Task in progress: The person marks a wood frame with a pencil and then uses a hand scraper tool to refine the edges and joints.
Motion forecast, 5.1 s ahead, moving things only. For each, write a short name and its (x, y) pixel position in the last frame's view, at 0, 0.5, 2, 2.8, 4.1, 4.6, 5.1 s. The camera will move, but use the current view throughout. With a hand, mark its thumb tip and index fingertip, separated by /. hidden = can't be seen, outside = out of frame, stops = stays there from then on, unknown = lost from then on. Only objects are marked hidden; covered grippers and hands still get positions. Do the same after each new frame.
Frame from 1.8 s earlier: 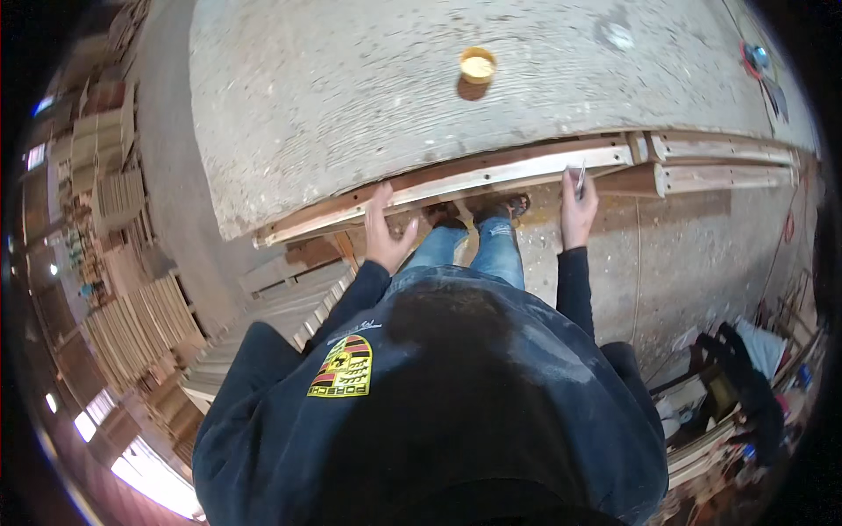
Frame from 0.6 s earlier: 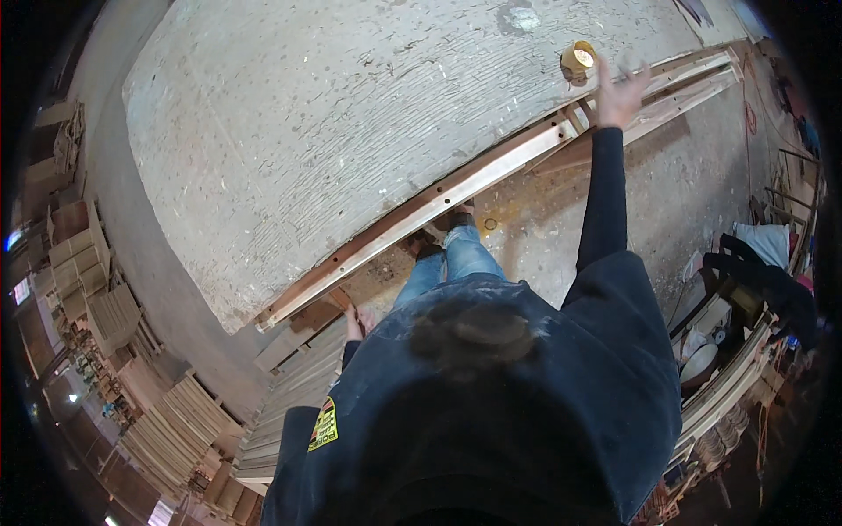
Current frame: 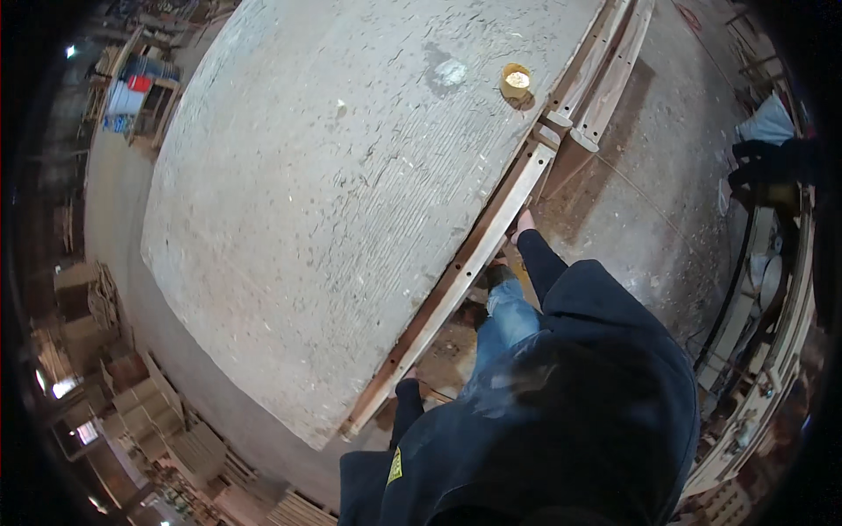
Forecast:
rectangular wooden frame: (463, 279) (483, 320) outside (115, 281) (208, 300) (211, 299) (365, 418)
metal hand scraper: hidden hidden hidden (203, 90) (287, 110) (295, 107) (313, 163)
left hand: (356, 376)/(358, 354) (309, 431)/(303, 401) outside (189, 494)/(185, 460) (373, 402)/(368, 438) (362, 402)/(354, 438) (358, 401)/(359, 440)
right hand: (517, 196)/(509, 204) (544, 241)/(517, 236) unknown

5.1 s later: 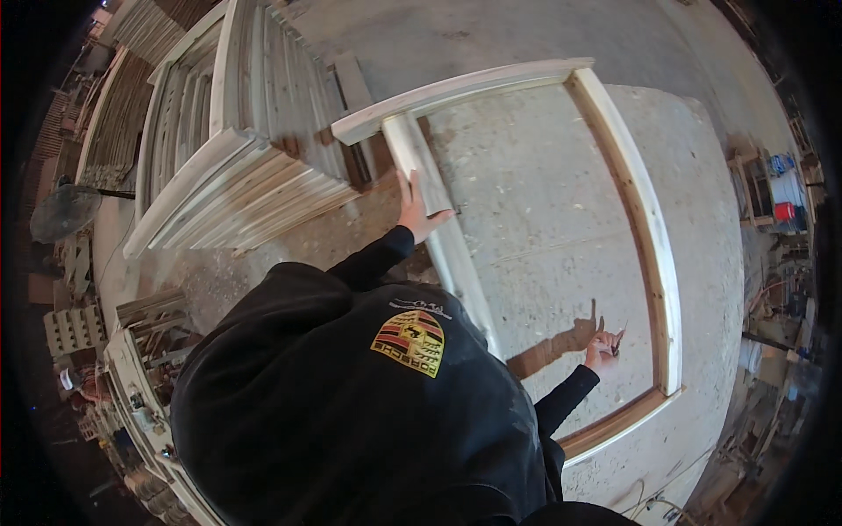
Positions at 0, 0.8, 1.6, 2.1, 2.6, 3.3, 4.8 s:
rectangular wooden frame: (454, 263) (433, 234) (439, 216) (434, 197) stops
metal hand scraper: (616, 343) (425, 199) (433, 156) (412, 137) (417, 131) (416, 128) (408, 130)
left hand: (451, 214)/(410, 170) (324, 172)/(326, 170) (382, 137)/(382, 126) (384, 133)/(391, 127) stops
right hand: (620, 347)/(622, 329) (419, 193)/(431, 174) (432, 164)/(428, 156) (417, 140)/(418, 155) (416, 129)/(417, 150) (417, 128)/(419, 147) (406, 130)/(408, 149)

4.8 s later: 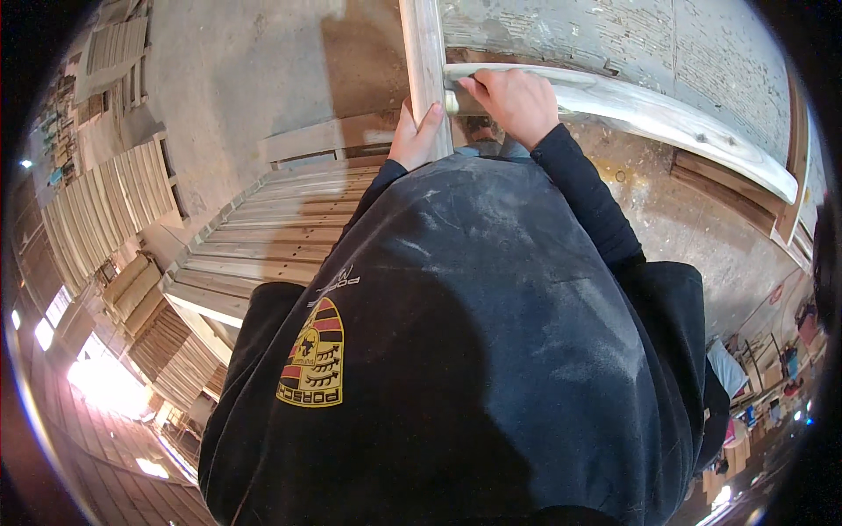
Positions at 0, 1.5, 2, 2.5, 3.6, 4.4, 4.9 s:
right hand: (464, 82)/(488, 88) (463, 91)/(485, 94) (461, 68)/(485, 73) (463, 70)/(485, 73) (475, 73)/(483, 69) (472, 68)/(483, 61) (473, 97)/(483, 91)

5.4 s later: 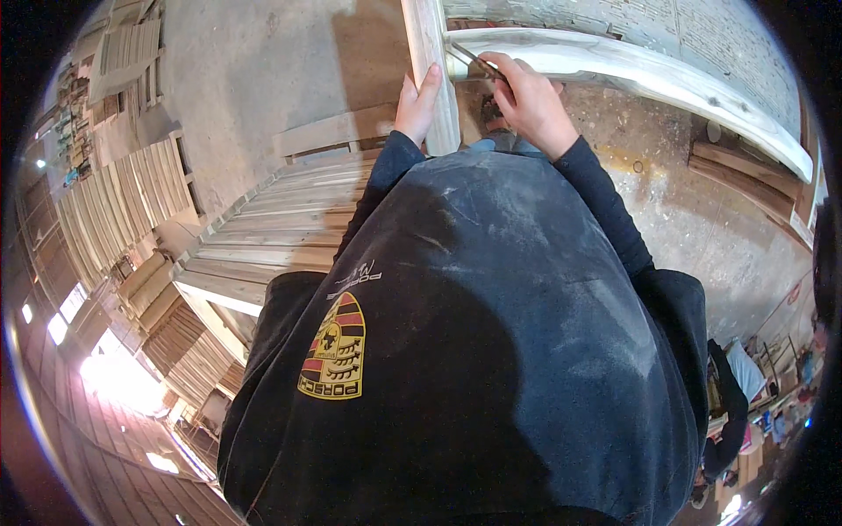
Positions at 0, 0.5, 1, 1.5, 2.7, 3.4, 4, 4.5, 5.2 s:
metal hand scraper: (482, 64) (494, 21) (485, 64) (461, 87) (489, 91) (507, 55) (506, 48) (512, 48) (500, 87)
right hand: (496, 76)/(488, 57) (498, 37)/(479, 23) (466, 51)/(465, 38) (446, 75)/(450, 64) (465, 86)/(471, 82) (483, 49)/(471, 42) (481, 38)/(467, 35) (485, 40)/(471, 38) (480, 85)/(471, 69)

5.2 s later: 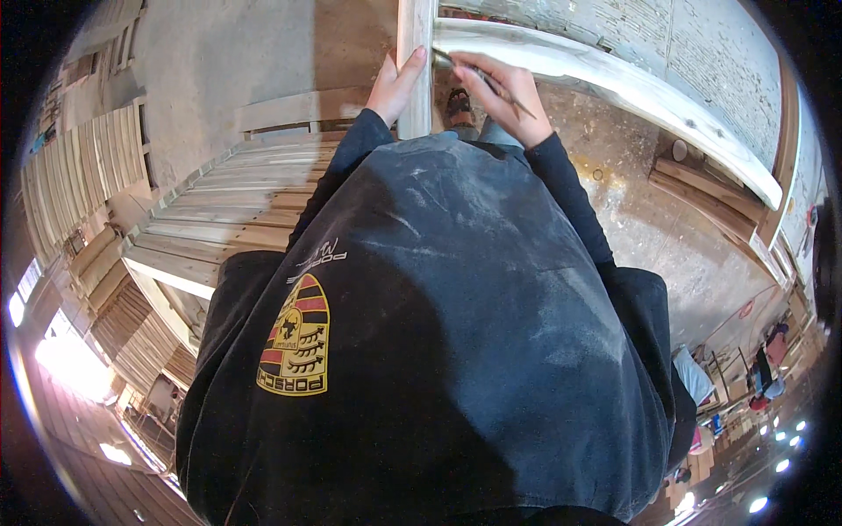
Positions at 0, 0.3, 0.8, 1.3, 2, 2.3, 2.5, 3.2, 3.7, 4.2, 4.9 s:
rectangular wooden frame: (587, 63) (589, 65) (591, 69) (602, 77) (599, 77) (596, 72) (595, 77) (588, 81) (583, 79) stops
metal hand scraper: (484, 79) (497, 70) (497, 91) (501, 98) (487, 88) (522, 73) (525, 77) (490, 30) (489, 31) (494, 40) (502, 37)
left hand: (421, 49)/(415, 46) (424, 48)/(417, 47) (423, 49)/(415, 44) (409, 46)/(408, 45) (398, 43)/(406, 44) (398, 47)/(402, 50) (405, 51)/(404, 53) (425, 72)/(410, 56) stops
right hand: (464, 75)/(457, 58) (472, 65)/(465, 49) (472, 78)/(467, 71) (487, 96)/(470, 95) (461, 81)/(451, 70) (503, 66)/(487, 62) (513, 72)/(504, 67) (504, 18)/(479, 22) (483, 17)/(470, 27) (480, 27)/(466, 33) (486, 27)/(472, 27)

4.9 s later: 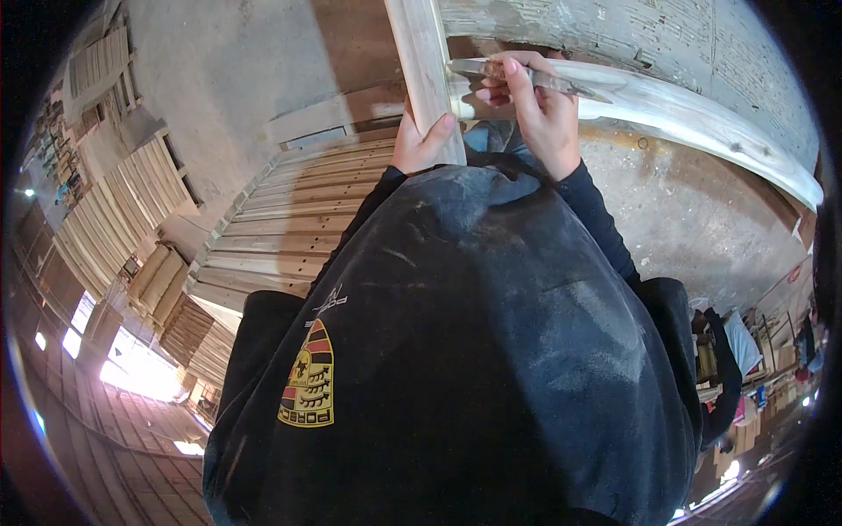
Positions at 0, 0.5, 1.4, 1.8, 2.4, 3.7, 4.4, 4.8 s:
rectangular wooden frame: (618, 96) (620, 97) (624, 95) (622, 90) (631, 83) stops
metal hand scraper: (526, 76) (520, 56) (509, 65) (511, 114) (505, 56) (509, 57) (506, 72) (511, 80)
left hand: (451, 117)/(431, 85) (454, 118)/(431, 84) (450, 112)/(431, 82) (444, 102)/(432, 79) (440, 89)/(431, 71) (436, 91)/(429, 74) (432, 91)/(426, 73) (425, 86)/(426, 72)
right hand: (506, 68)/(490, 66) (514, 41)/(499, 56) (491, 55)/(482, 62) (498, 108)/(490, 106) (501, 59)/(484, 55) (501, 60)/(482, 51) (496, 71)/(480, 62) (488, 81)/(469, 75)

